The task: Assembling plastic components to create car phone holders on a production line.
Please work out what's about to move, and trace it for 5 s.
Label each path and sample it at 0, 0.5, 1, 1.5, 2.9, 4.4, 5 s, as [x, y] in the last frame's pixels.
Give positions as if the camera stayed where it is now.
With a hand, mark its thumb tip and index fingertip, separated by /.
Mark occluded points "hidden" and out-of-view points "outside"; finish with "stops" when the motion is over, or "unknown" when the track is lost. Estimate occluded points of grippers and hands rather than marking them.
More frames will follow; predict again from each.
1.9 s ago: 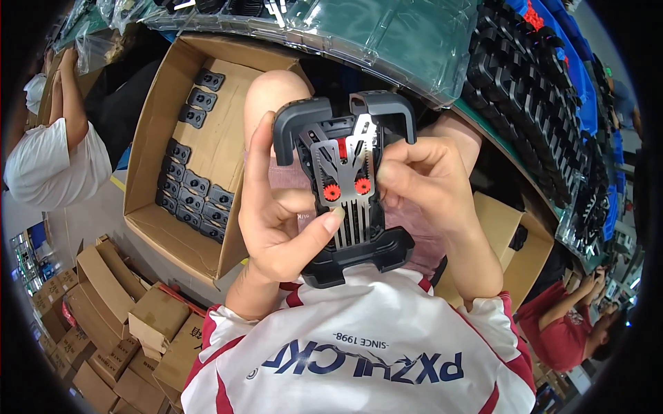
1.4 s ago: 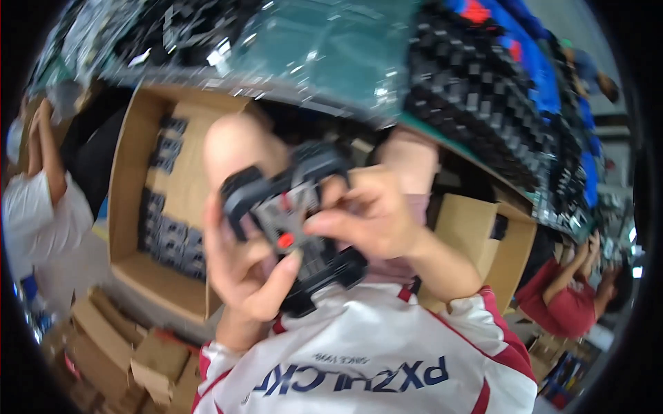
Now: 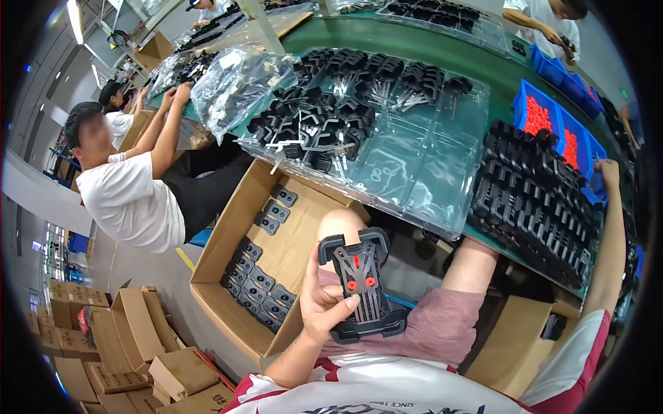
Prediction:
black phone holder with red gears: [360, 285] [349, 286] [354, 288] [344, 282] [383, 270] [387, 271] [389, 276]
thin metal coil spring: hidden hidden [603, 162] [614, 160] [384, 291] [391, 294] [390, 298]
thin metal coil spring: hidden hidden [603, 162] [614, 160] [419, 296] hidden [447, 276]
left hand: [352, 300]/[314, 245] [343, 301]/[310, 245] [342, 302]/[309, 247] [333, 295]/[303, 244] [373, 287]/[337, 236] [378, 291]/[327, 240] [378, 295]/[334, 236]
right hand: [602, 130]/[598, 136] [610, 156]/[606, 151] [613, 157]/[611, 153] [614, 159]/[612, 156] [387, 300]/[390, 284] [432, 291]/[433, 274] [441, 278]/[457, 241]

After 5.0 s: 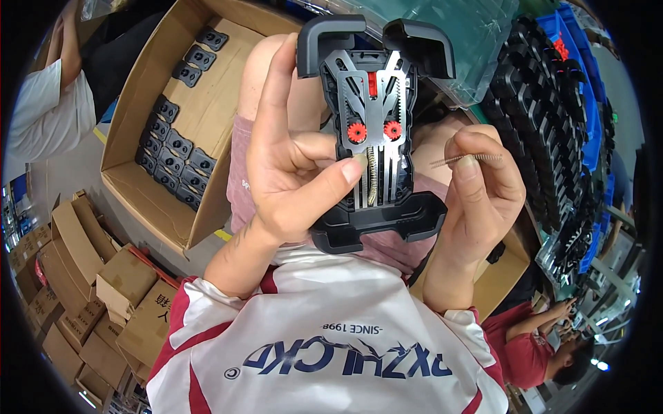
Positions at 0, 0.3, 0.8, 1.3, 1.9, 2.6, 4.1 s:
black phone holder with red gears: [374, 135] [378, 135] [372, 130] [370, 141] [447, 163] [430, 154] [321, 124]
thin metal coil spring: [372, 176] [376, 176] [366, 171] [405, 182] [438, 193] [427, 187] [353, 137]
thin metal coil spring: [468, 158] [429, 171] [377, 167] [412, 180] [441, 192] [434, 187] [358, 127]
left hand: [350, 167]/[275, 54] [353, 164]/[283, 52] [352, 160]/[279, 53] [361, 165]/[310, 58] [447, 181]/[453, 92] [414, 182]/[389, 79] [331, 151]/[315, 112]
right hand: [460, 159]/[491, 110] [430, 173]/[463, 117] [390, 192]/[389, 168] [446, 207]/[460, 191] [454, 269]/[455, 273] [430, 248]/[432, 253] [411, 208]/[480, 122]

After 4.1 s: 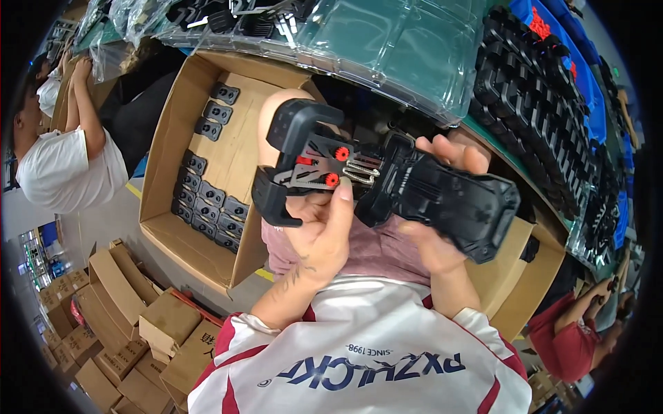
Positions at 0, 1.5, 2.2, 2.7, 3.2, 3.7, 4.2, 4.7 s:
black phone holder with red gears: [329, 171] [345, 188] [384, 176] [374, 138] [320, 204] [152, 219] [166, 201] [303, 21]
black plastic cover plate: [456, 202] [356, 192] [388, 177] [378, 138] [337, 190] hidden hidden hidden
left hand: [342, 192]/[322, 162] [337, 199]/[326, 174] [366, 187]/[365, 167] [378, 156]/[329, 107] [359, 212]/[310, 147] [193, 205]/[137, 165] [182, 216]/[150, 137] [291, 199]/[246, 109]
right hand: [412, 230]/[461, 140] [374, 200]/[375, 185] [376, 180]/[389, 170] [373, 141]/[380, 114] [341, 188]/[322, 137] [287, 298]/[310, 171] [292, 266]/[295, 178] [364, 167]/[369, 35]

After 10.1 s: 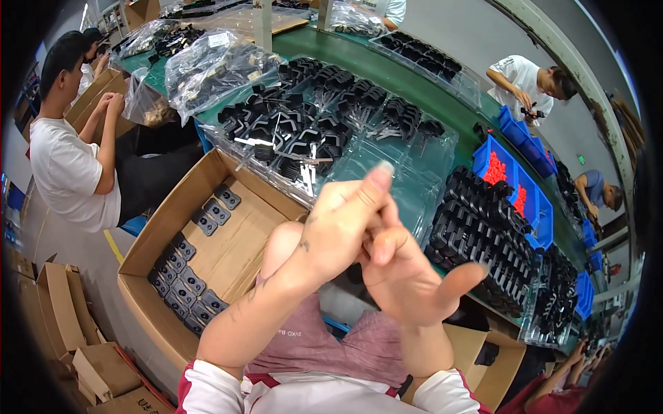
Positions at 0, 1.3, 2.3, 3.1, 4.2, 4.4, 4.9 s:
left hand: [373, 162]/[392, 231] [366, 173]/[392, 257] [368, 175]/[388, 266] [342, 193]/[383, 267] [327, 190]/[366, 278] [333, 190]/[368, 278] [354, 195]/[378, 280]

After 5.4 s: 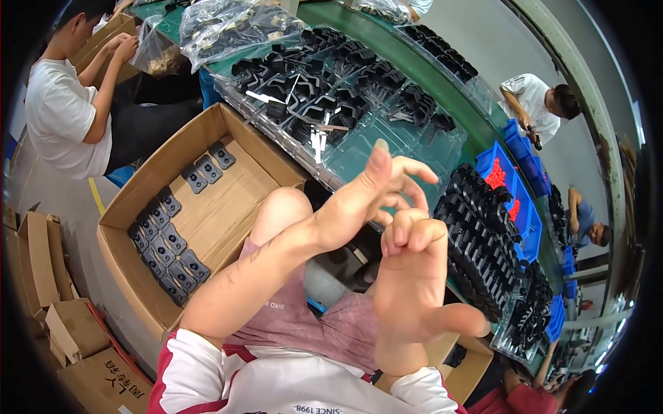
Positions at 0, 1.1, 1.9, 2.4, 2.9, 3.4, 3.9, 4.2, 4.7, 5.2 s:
left hand: [375, 135]/[434, 195] [399, 186]/[404, 244] [406, 190]/[392, 252] [404, 187]/[396, 245] [407, 188]/[398, 252] [409, 192]/[397, 249] [407, 192]/[401, 254] [408, 191]/[398, 256] [392, 308]/[416, 251] [390, 309]/[420, 263]
right hand: [475, 343]/[405, 249] [487, 280]/[395, 254] [482, 287]/[397, 258] [481, 288]/[398, 255] [489, 274]/[406, 257] [487, 272]/[407, 263] [487, 279]/[402, 271] [490, 284]/[406, 270] [472, 247]/[369, 277] [467, 231]/[388, 275]

